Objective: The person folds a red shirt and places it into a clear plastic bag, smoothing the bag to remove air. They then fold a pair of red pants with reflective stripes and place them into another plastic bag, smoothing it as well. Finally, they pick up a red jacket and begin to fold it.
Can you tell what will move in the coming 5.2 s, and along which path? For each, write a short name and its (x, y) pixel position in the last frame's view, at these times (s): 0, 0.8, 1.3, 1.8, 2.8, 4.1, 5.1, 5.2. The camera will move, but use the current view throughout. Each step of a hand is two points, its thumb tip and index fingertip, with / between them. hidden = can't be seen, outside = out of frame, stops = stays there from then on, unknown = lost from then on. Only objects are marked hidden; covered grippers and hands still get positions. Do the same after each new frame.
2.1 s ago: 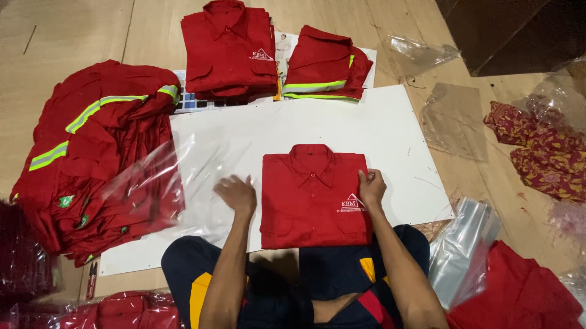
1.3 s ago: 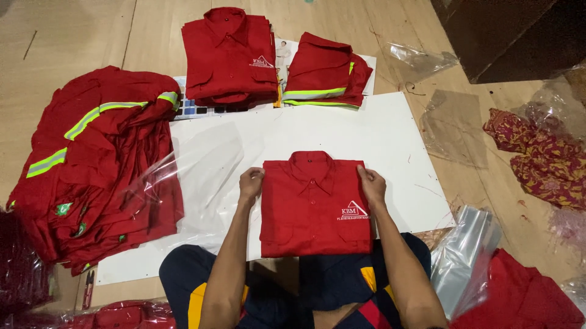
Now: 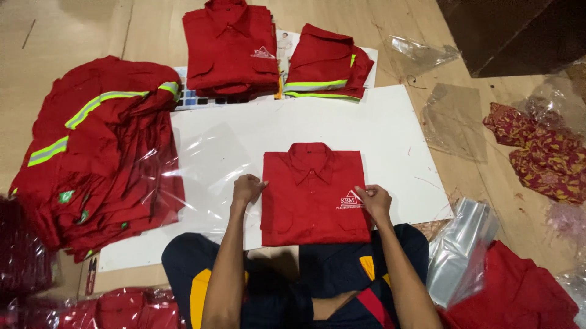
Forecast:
folded red shirt with white logo: (314, 196) (314, 199) (314, 202) (315, 204) (317, 203) (342, 198) stops
clear plastic bag: (195, 178) (195, 178) (195, 178) (195, 178) (195, 178) (249, 200) (291, 187) (282, 177)
left hand: (267, 183)/(259, 182) (243, 193)/(239, 196) (269, 200)/(266, 199) (272, 213)/(265, 211) (273, 223)/(270, 220) (286, 225)/(288, 221) (290, 198)/(283, 196) (288, 201)/(284, 200)
right hand: (354, 190)/(363, 189) (358, 196)/(365, 198) (362, 197)/(365, 197) (361, 206)/(365, 207) (362, 205)/(368, 199) (291, 208)/(294, 202) (308, 196)/(304, 179) (295, 190)/(301, 172)

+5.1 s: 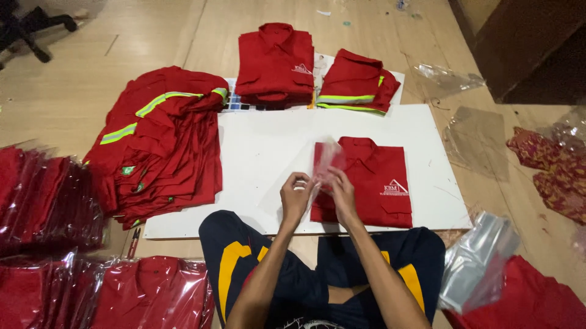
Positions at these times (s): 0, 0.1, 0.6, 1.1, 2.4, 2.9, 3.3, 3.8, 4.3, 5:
clear plastic bag: (318, 167) (312, 156) (292, 126) (317, 168) (327, 176) (331, 174) (337, 178) (335, 184) (343, 180) (349, 185)
left hand: (315, 179)/(310, 177) (314, 181)/(310, 180) (295, 169)/(294, 174) (304, 211)/(299, 219) (310, 191)/(314, 184) (317, 187)/(320, 178) (336, 197)/(341, 185) (363, 212)/(367, 200) (372, 216)/(376, 208) (381, 234)/(390, 220)
right hand: (331, 181)/(329, 167) (320, 172)/(327, 159) (301, 170)/(283, 155) (302, 193)/(298, 196) (333, 211)/(327, 200) (325, 209)/(329, 195) (328, 197)/(332, 198) (329, 191)/(331, 177) (326, 177)/(346, 167) (318, 173)/(335, 149)

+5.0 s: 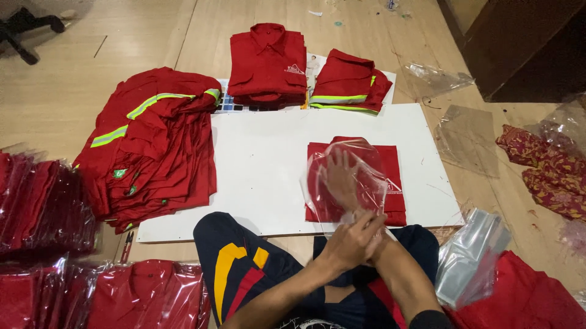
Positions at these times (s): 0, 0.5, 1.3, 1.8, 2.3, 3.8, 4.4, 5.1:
clear plastic bag: (344, 186) (342, 190) (334, 175) (314, 189) (300, 190) (258, 165) (263, 171) (263, 171)
left hand: (377, 233)/(386, 219) (381, 245)/(387, 231) (373, 236)/(379, 227) (365, 233)/(371, 226) (345, 229)/(361, 212) (271, 187)/(274, 178) (310, 200)/(304, 199) (328, 189)/(317, 188)
right hand: (313, 174)/(330, 150) (324, 174)/(328, 153) (311, 170)/(319, 147) (291, 188)/(295, 166) (269, 178)/(266, 158) (341, 205)/(339, 195) (387, 188)/(396, 191) (384, 193)/(404, 177)

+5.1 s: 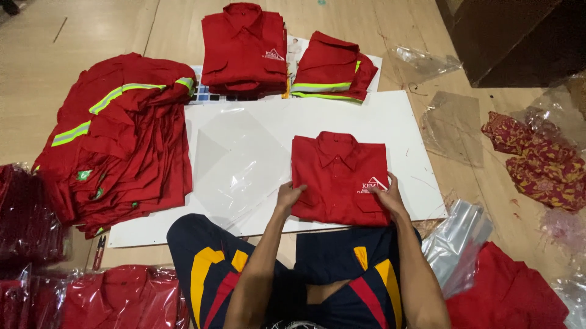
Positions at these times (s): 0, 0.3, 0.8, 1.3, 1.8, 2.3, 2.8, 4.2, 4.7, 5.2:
folded red shirt with white logo: (340, 179) (340, 180) (344, 170) (343, 173) (336, 181) (328, 187) (305, 196) (322, 191) (316, 188) (309, 190)
clear plastic bag: (242, 168) (242, 168) (242, 168) (242, 168) (241, 168) (242, 168) (258, 159) (273, 186) (282, 178) (268, 181)
left hand: (310, 185)/(299, 184) (318, 189)/(307, 168) (340, 211)/(330, 174) (355, 220)/(345, 187) (258, 219)/(267, 187) (252, 181)/(254, 175) (270, 175)/(272, 159) (294, 166)/(292, 150) (330, 175)/(332, 162) (320, 163)/(318, 153)
right hand: (366, 190)/(387, 172) (366, 189)/(361, 166) (340, 170)/(346, 170) (334, 176)/(346, 171) (338, 182)/(342, 171) (344, 193)/(333, 181) (339, 207)/(319, 195) (332, 201)/(317, 191) (334, 198)/(326, 195) (328, 202)/(318, 197)

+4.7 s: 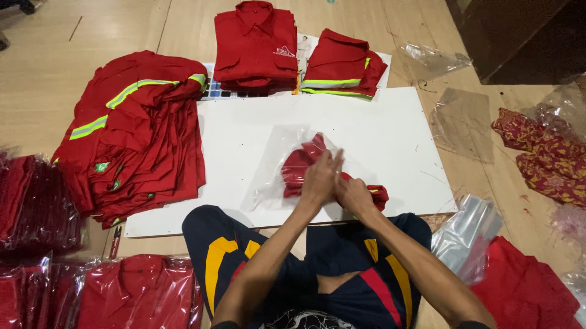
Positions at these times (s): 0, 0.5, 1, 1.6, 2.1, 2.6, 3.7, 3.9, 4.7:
folded red shirt with white logo: (328, 178) (322, 179) (323, 183) (320, 186) (324, 177) (325, 178) (321, 173) (323, 174) (323, 168)
clear plastic bag: (293, 169) (279, 173) (292, 149) (287, 148) (299, 159) (305, 158) (308, 163) (313, 163) (318, 167)
left hand: (341, 166)/(342, 154) (331, 155)/(329, 145) (332, 195)/(332, 171) (304, 187)/(291, 169) (304, 211)/(306, 210) (324, 189)/(328, 180) (348, 211)/(348, 208) (300, 189)/(302, 182) (291, 169)/(294, 176)
right hand: (344, 190)/(335, 187) (338, 194)/(328, 189) (336, 188)/(334, 193) (332, 185)/(320, 177) (333, 180)/(322, 171) (335, 189)/(330, 183) (328, 182)/(323, 176) (330, 179)/(324, 167) (340, 170)/(324, 155)

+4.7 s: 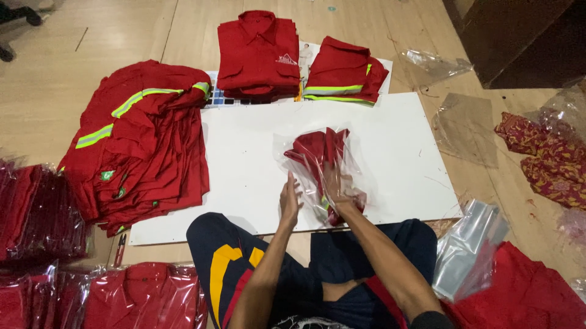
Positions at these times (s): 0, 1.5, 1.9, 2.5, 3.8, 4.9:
folded red shirt with white logo: (325, 174) (329, 182) (326, 180) (327, 179) (327, 184) (316, 182)
left hand: (293, 175)/(297, 182) (295, 191)/(282, 185) (296, 200)/(277, 185) (304, 202)/(278, 185) (306, 201)/(282, 184) (276, 189)/(260, 178)
right hand: (342, 175)/(326, 161) (286, 178)/(277, 163) (302, 159)/(294, 151) (323, 160)/(333, 143) (330, 153)/(345, 147) (294, 194)/(304, 172)

